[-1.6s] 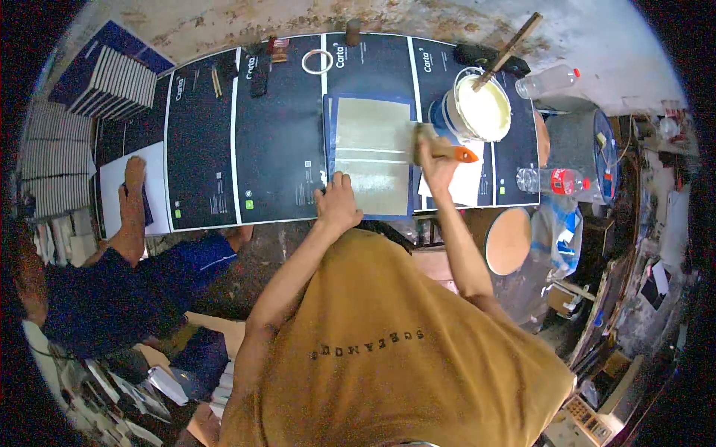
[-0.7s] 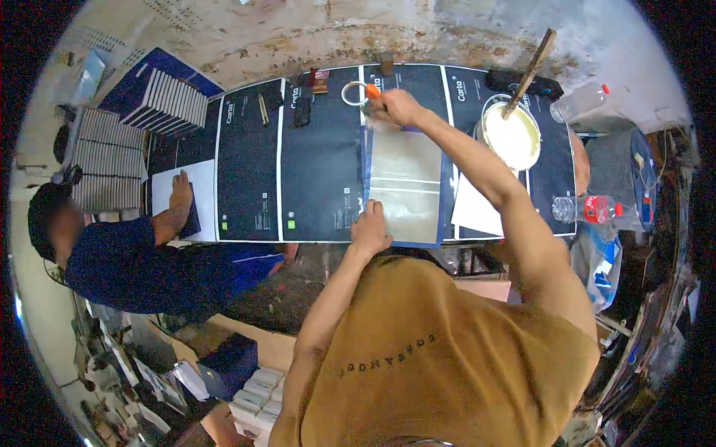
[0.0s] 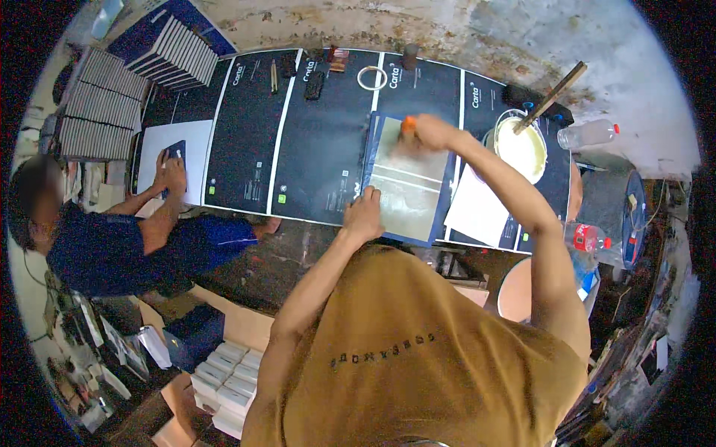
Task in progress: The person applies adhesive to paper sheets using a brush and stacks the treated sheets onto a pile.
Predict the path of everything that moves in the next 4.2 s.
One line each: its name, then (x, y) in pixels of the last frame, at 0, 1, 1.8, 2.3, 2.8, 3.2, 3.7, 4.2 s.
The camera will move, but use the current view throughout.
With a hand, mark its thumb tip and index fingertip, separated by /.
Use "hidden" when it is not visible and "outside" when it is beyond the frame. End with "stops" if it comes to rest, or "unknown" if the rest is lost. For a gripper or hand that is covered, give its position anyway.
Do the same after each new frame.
wide glue brush with orange-tipped handle: (408, 135) (522, 251) (443, 169) (441, 168) (495, 211) (367, 203) (489, 261) (498, 284)
blue-edged book cover with grey boards: (407, 181) (407, 181) (407, 181) (407, 181) (407, 181) (407, 181) (406, 178) (318, 162)
left hand: (378, 227)/(375, 195) (451, 191)/(454, 170) (372, 125)/(354, 132) (369, 214)/(354, 192) (374, 202)/(366, 183) (383, 142)/(379, 137) (375, 166)/(350, 139) (289, 160)/(269, 134)
right hand: (408, 144)/(414, 136) (516, 234)/(521, 233) (428, 161)/(437, 162) (426, 158)/(435, 163) (479, 198)/(483, 199) (372, 209)/(365, 202) (473, 251)/(478, 249) (495, 274)/(509, 275)

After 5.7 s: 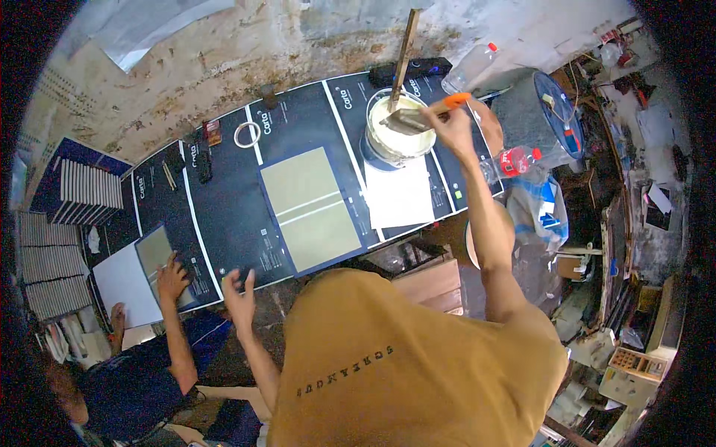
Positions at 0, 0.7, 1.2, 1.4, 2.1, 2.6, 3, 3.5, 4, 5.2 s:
wide glue brush with orange-tipped handle: (426, 114) (405, 109) (347, 121) (300, 152) (360, 217) (397, 222) (376, 198) (335, 155) (301, 153) (273, 168)
left hand: (250, 276)/(238, 274) (233, 311)/(224, 309) (311, 263)/(282, 229) (315, 273)/(287, 230) (316, 274)/(287, 232) stops
right hand: (421, 112)/(429, 114) (406, 97)/(413, 101) (355, 129)/(343, 109) (304, 160)/(302, 145) (348, 215)/(356, 218) (375, 215)/(383, 224) (356, 200)/(363, 200) (313, 168)/(317, 160) (297, 158)/(306, 155) (272, 178)/(277, 170)

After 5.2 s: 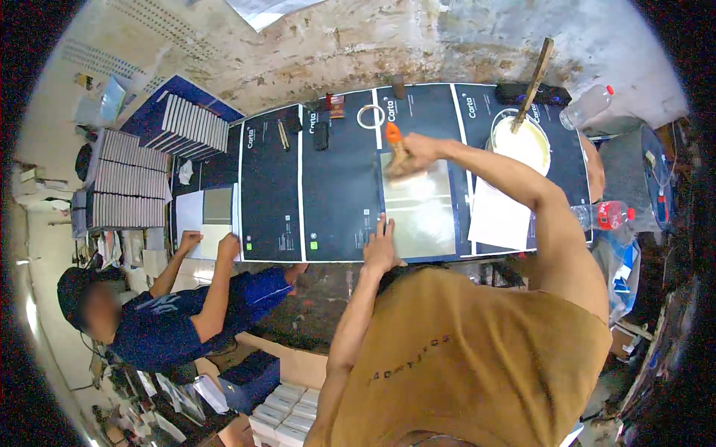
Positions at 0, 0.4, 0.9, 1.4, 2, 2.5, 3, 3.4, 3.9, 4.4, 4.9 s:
wide glue brush with orange-tipped handle: (399, 153) (456, 152) (484, 191) (447, 224) (501, 270) (410, 184) (363, 198) (357, 217) (403, 202) (411, 207) (398, 258)
left hand: (402, 264)/(390, 220) (402, 263)/(390, 218) (401, 263)/(390, 215) (403, 263)/(391, 216) (405, 259)/(392, 217) (442, 138)/(421, 150) (448, 141)/(435, 151) (451, 141)/(441, 149) stops
right hand: (397, 162)/(402, 156) (447, 156)/(454, 150) (471, 184)/(475, 188) (450, 222)/(457, 223) (491, 260)/(496, 268) (409, 188)/(406, 174) (369, 200)/(360, 190) (370, 208)/(364, 197) (401, 203)/(397, 186) (410, 223)/(405, 208) (405, 259)/(395, 245)

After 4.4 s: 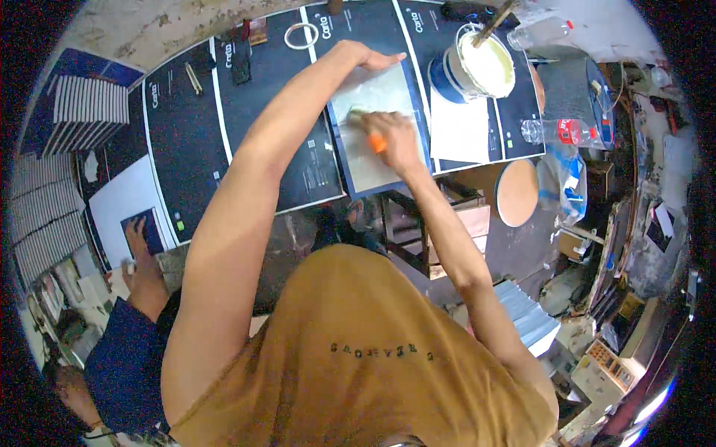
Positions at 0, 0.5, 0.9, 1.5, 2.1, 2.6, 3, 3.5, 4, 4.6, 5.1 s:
wide glue brush with orange-tipped handle: (369, 130) (365, 192) (382, 225) (383, 156) (411, 182) (410, 215) (425, 176) (442, 181) (447, 201) (416, 153) (398, 97)
left hand: (408, 56)/(385, 67) (405, 53)/(380, 65) (404, 56)/(374, 67) (403, 57)/(374, 71) (394, 57)/(363, 62) (399, 60)/(370, 69) (394, 59)/(365, 70) (386, 57)/(365, 71) (370, 54)/(344, 59) (366, 184)/(347, 154) (369, 184)/(347, 152)
right hand: (372, 148)/(363, 132) (374, 190)/(359, 177) (389, 228)/(370, 215) (381, 162)/(367, 149) (414, 184)/(402, 177) (412, 204)/(399, 197) (421, 177)/(414, 172) (447, 182)/(436, 176) (452, 193)/(442, 189) (414, 151)/(420, 156) (400, 101)/(404, 95)

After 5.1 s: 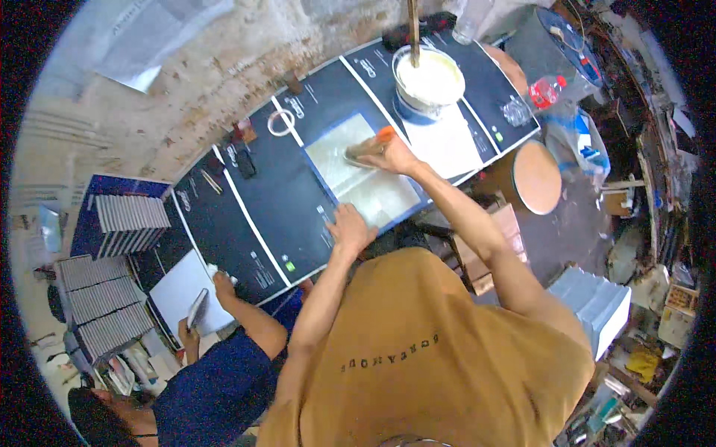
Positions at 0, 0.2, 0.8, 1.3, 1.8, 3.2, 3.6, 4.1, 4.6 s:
wide glue brush with orange-tipped handle: (368, 148) (372, 96) (339, 110) (296, 115) (313, 167) (344, 133) (352, 158) (400, 169) (411, 193)
right hand: (370, 151)/(374, 142) (361, 105)/(365, 98) (336, 118)/(339, 111) (299, 135)/(302, 129) (318, 177)/(316, 170) (337, 142)/(345, 134) (345, 158)/(353, 157) (392, 169)/(398, 169) (398, 193)/(403, 194)

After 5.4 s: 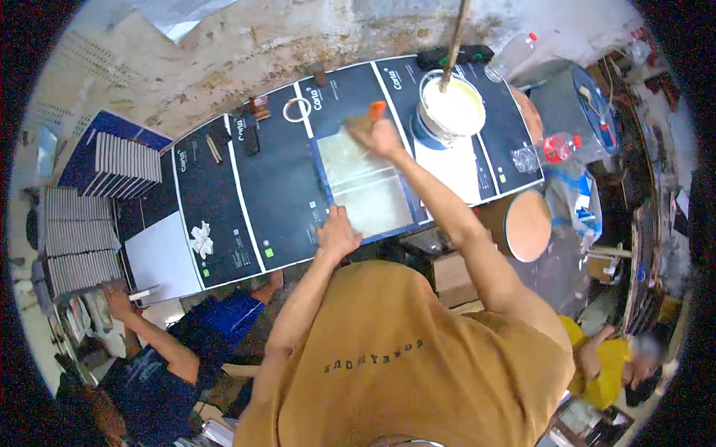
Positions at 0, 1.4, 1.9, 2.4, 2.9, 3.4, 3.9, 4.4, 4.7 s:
wide glue brush with orange-tipped handle: (366, 124) (430, 187) (340, 214) (477, 201) (360, 147) (380, 153) (456, 231) (529, 226) (531, 134)
blue-edged book cover with grey boards: (364, 182) (364, 182) (364, 182) (364, 183) (360, 185) (356, 183) (349, 185) (257, 220) (250, 222)
left hand: (359, 236)/(340, 212) (357, 228)/(341, 211) (340, 140)/(332, 142) (333, 181)/(305, 164) (323, 182)/(313, 177) (322, 185)/(313, 178) (317, 187)/(307, 183) (228, 225)/(218, 218) (211, 237)/(196, 240)
right hand: (351, 131)/(362, 125) (432, 200)/(435, 185) (344, 215)/(337, 209) (471, 192)/(478, 183) (346, 152)/(353, 148) (367, 152)/(376, 150) (444, 222)/(451, 223) (531, 222)/(527, 223) (534, 132)/(529, 133)

